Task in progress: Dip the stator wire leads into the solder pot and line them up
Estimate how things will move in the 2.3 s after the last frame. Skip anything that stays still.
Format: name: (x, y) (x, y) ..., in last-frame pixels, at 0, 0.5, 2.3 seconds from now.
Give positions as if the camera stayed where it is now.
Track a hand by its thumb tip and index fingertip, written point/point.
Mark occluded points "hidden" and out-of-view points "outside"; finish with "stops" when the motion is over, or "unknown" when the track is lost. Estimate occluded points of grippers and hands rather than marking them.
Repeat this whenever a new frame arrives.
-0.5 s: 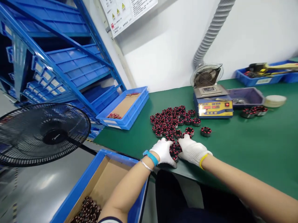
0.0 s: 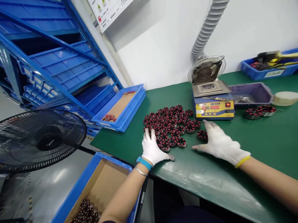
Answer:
left hand: (174, 160)/(153, 128) (170, 145)/(150, 124) (171, 98)/(169, 101)
right hand: (189, 144)/(197, 120) (173, 141)/(178, 116) (175, 113)/(181, 108)

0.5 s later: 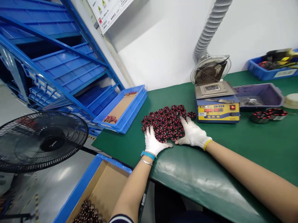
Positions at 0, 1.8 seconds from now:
left hand: (171, 147)/(151, 125) (172, 99)/(171, 102)
right hand: (175, 143)/(180, 117) (177, 115)/(183, 109)

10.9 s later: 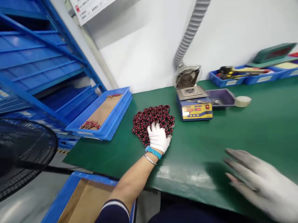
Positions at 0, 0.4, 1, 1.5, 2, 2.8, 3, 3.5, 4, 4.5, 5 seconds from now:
red-wound stator ring: hidden (181, 153) (206, 143) (203, 143) (207, 141) (207, 145) (206, 146) (208, 144) (208, 89) (193, 82) (196, 77)
left hand: (170, 135)/(165, 132) (183, 158)/(179, 149) (210, 149)/(204, 136) (203, 148)/(202, 146) (206, 139)/(200, 146) (211, 144)/(200, 150) (202, 137)/(196, 144) (199, 136)/(196, 145) (211, 149)/(207, 149) (216, 152)/(208, 148) (215, 151)/(208, 147)

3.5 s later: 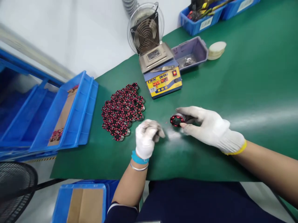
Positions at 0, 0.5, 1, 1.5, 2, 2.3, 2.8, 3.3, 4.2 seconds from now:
red-wound stator ring: (177, 120) (168, 47) (150, 41) (150, 30) (151, 38) (149, 45) (151, 56) (155, 111) (156, 48)
left hand: (159, 122)/(159, 130) (180, 124)/(178, 124) (185, 126)/(180, 122) (184, 126)/(179, 121) (182, 124)/(177, 117) (183, 124)/(178, 117) (173, 117)/(165, 107) (160, 117)/(149, 106) (178, 123)/(165, 106)
right hand: (179, 125)/(174, 111) (168, 53)/(173, 38) (151, 51)/(161, 42) (149, 44)/(163, 31) (151, 49)/(160, 38) (150, 54)/(157, 46) (149, 53)/(157, 41) (152, 116)/(154, 108) (157, 50)/(159, 39)

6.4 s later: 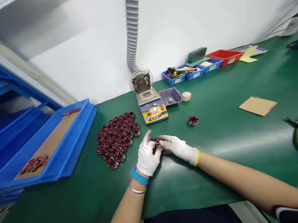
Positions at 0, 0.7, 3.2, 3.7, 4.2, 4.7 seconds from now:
red-wound stator ring: (156, 144) (162, 143) (141, 87) (142, 136) (147, 109) (144, 92)
left hand: (155, 145)/(156, 145) (160, 150)/(162, 153) (173, 150)/(168, 141) (151, 140)/(140, 132) (157, 142)/(145, 130) (162, 143)/(152, 132)

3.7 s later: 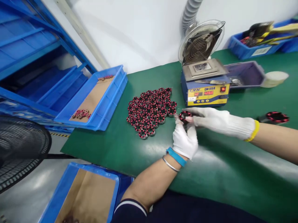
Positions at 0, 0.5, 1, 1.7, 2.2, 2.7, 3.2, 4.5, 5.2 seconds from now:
red-wound stator ring: (186, 117) (202, 85) (201, 61) (203, 59) (202, 62) hidden hidden outside outside
left hand: (192, 124)/(177, 113) (201, 129)/(186, 112) (205, 133)/(194, 117) (204, 133)/(193, 117) (192, 126)/(182, 113) (180, 122)/(173, 113) (191, 131)/(192, 129) (202, 138)/(190, 127) unknown
right hand: (185, 116)/(184, 117) (199, 87)/(199, 81) (198, 63)/(206, 57) stops

